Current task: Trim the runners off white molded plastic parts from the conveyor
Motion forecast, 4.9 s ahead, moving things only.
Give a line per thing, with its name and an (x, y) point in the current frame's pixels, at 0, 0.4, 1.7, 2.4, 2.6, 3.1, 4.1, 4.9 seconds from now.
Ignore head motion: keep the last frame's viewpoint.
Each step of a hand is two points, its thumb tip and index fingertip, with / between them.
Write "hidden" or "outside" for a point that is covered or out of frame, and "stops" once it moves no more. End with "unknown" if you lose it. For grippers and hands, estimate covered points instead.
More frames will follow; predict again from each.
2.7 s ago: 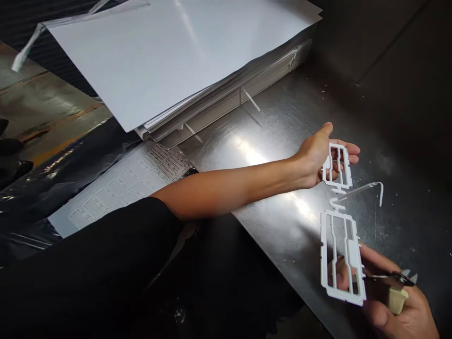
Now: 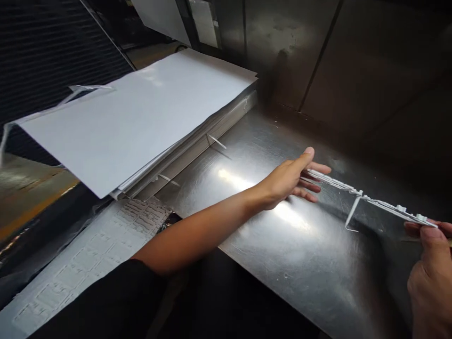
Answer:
white molded plastic frame: (328, 180) (328, 202) (337, 214) (337, 216) (337, 216) (293, 239) stops
white molded plastic frame: (403, 213) (410, 208) (428, 232) (427, 235) (425, 232) (368, 229) (351, 201) (351, 206)
white curved plastic runner: (360, 195) (365, 204) (382, 221) (381, 223) (379, 223) (378, 224) (375, 226) (400, 216)
side cutters with pale yellow handles: hidden outside (363, 234) (363, 235) (364, 235) (319, 246) (415, 243) (377, 233)
left hand: (323, 151)/(331, 174) (345, 207)/(328, 197) (356, 225)/(345, 210) (353, 228)/(346, 213) (352, 227)/(345, 214) (357, 232)/(345, 229) (360, 213)/(346, 201) (356, 214)/(341, 199)

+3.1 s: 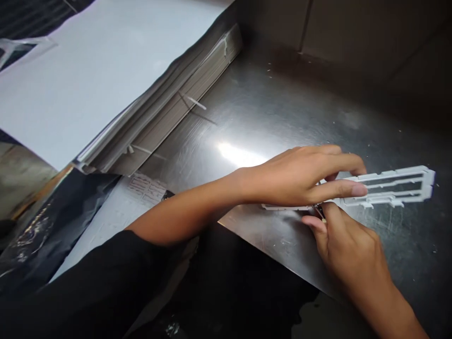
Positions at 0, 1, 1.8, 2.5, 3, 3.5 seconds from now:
white molded plastic frame: (388, 187) (367, 151) (367, 158) (366, 168) stops
white curved plastic runner: (404, 181) (399, 184) (449, 164) (438, 177) (433, 179) (422, 181)
side cutters with pale yellow handles: (320, 212) outside (398, 195) (390, 196) (391, 195) (394, 200)
left hand: (372, 192)/(354, 191) (380, 165)/(359, 153) (374, 168)/(353, 151) (367, 179)/(354, 162) (367, 177)/(354, 161) (364, 180)/(357, 161)
right hand: (304, 217)/(316, 214) (392, 189)/(393, 190) (395, 200)/(416, 171) (390, 200)/(421, 164) (388, 199)/(451, 163) (385, 198)/(424, 165)

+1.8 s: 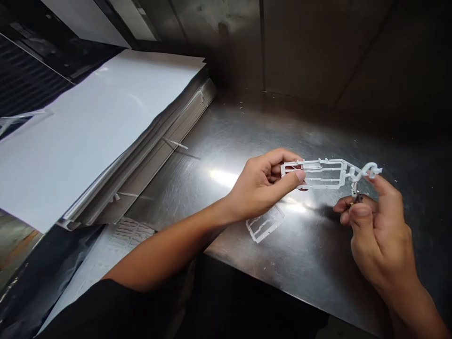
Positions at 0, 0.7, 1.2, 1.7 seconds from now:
white molded plastic frame: (314, 174) (318, 182) stops
white curved plastic runner: (364, 172) (364, 182) stops
left hand: (319, 182)/(305, 170) (319, 191)/(310, 178) stops
right hand: (352, 202)/(365, 174) (347, 203)/(365, 169) (346, 203)/(383, 165) (343, 202)/(368, 169)

